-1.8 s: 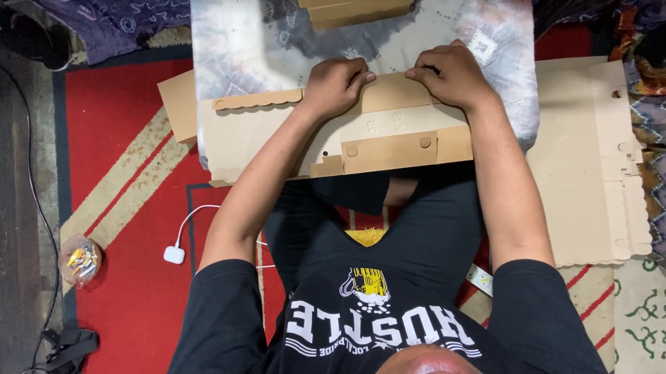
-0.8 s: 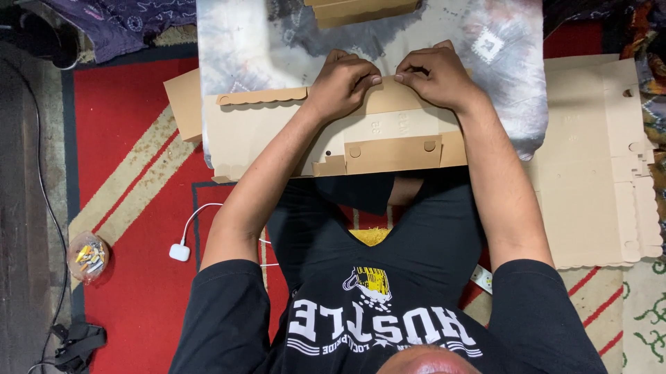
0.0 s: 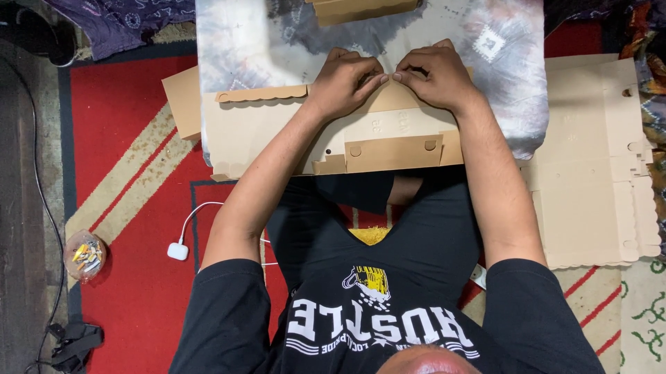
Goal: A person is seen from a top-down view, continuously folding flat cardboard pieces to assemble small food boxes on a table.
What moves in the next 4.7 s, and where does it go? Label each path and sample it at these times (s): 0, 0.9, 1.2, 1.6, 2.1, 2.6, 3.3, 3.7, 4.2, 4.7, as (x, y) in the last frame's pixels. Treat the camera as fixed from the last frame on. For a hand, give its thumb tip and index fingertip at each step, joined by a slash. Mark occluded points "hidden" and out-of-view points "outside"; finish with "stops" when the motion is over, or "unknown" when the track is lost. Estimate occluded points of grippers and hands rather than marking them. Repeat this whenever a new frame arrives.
left hand: (387, 77)/(372, 81) (388, 78)/(369, 83) (387, 78)/(367, 84) (382, 76)/(367, 83) (380, 78)/(363, 84) (381, 77)/(362, 83) (382, 76)/(361, 82) (382, 71)/(360, 80) (383, 65)/(357, 75) (376, 58)/(350, 83)
right hand: (394, 75)/(398, 78) (393, 78)/(403, 76) (394, 77)/(409, 77) (396, 77)/(406, 79) (395, 77)/(415, 81) (397, 76)/(407, 77) (394, 76)/(410, 76) (393, 76)/(417, 74) (405, 57)/(422, 70) (438, 51)/(444, 50)

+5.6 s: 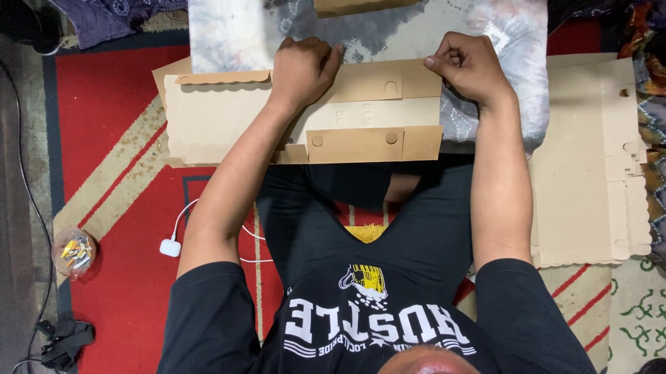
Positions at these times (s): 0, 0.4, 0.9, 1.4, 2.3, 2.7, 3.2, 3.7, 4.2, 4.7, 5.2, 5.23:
right hand: (427, 60)/(441, 67) (422, 60)/(445, 70) (424, 60)/(438, 68) (424, 58)/(444, 69) (424, 62)/(432, 69) (425, 61)/(432, 66) (421, 63)/(430, 67) (417, 65)/(414, 59) (419, 65)/(433, 69) (420, 62)/(441, 74) stops

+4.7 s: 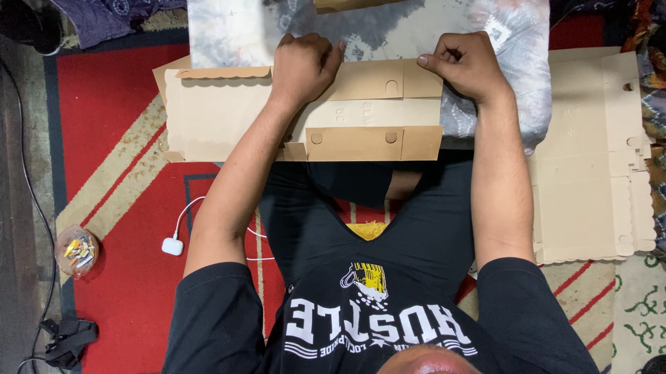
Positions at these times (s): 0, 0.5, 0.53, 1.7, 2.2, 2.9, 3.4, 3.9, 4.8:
right hand: (419, 59)/(441, 70) (418, 60)/(444, 70) (418, 60)/(445, 71) (419, 57)/(434, 67) (419, 60)/(439, 68) (418, 58)/(439, 67) (418, 59)/(423, 62) (416, 65)/(424, 66) (421, 60)/(435, 67)

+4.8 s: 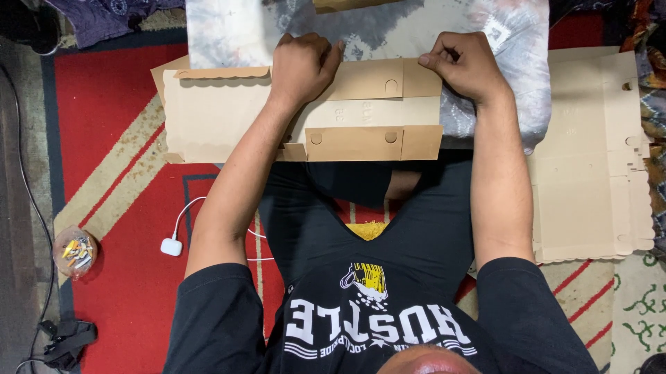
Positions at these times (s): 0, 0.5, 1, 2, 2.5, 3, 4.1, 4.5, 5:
right hand: (421, 59)/(434, 67) (421, 58)/(428, 64) (423, 58)/(431, 66) (421, 62)/(423, 66) (420, 55)/(448, 73) (417, 60)/(427, 62) (418, 59)/(431, 66) (418, 58)/(428, 63) (414, 61)/(445, 68)

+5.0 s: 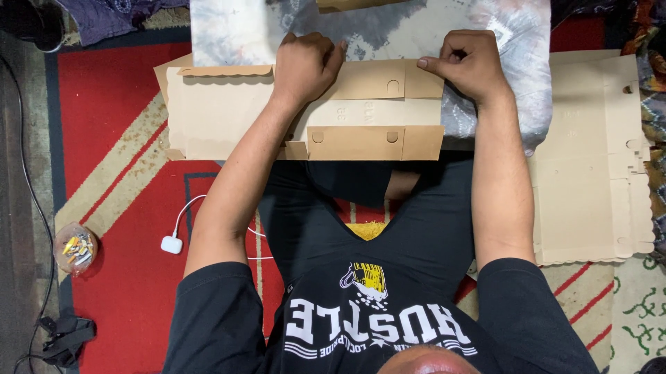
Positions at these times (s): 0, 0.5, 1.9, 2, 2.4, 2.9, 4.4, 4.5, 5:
right hand: (417, 62)/(448, 70) (424, 54)/(450, 67) (424, 58)/(437, 65) (423, 58)/(436, 65) (424, 58)/(438, 66) (424, 59)/(439, 67) (420, 59)/(435, 62) (421, 59)/(430, 60) (419, 60)/(428, 60)

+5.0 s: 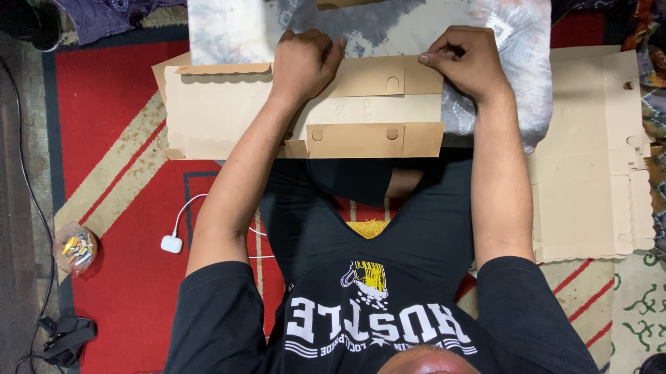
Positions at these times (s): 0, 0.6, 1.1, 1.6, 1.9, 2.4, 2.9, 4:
brown die-cut cardboard box blank: (305, 111) (305, 111) (303, 112) (297, 116) (289, 106) (287, 95) (284, 99) (287, 90)
left hand: (341, 40)/(322, 61) (341, 40)/(320, 62) (339, 41)/(319, 63) (345, 56)/(315, 72) (337, 48)/(321, 63) (373, 103)/(356, 86) (382, 150)/(364, 160) (362, 100)/(348, 40)
right hand: (418, 57)/(428, 57) (421, 57)/(422, 58) (420, 59)/(422, 60) (409, 56)/(425, 61) (412, 45)/(413, 40) (413, 36)/(424, 11) (400, 68)/(403, 22) (410, 45)/(412, 2)

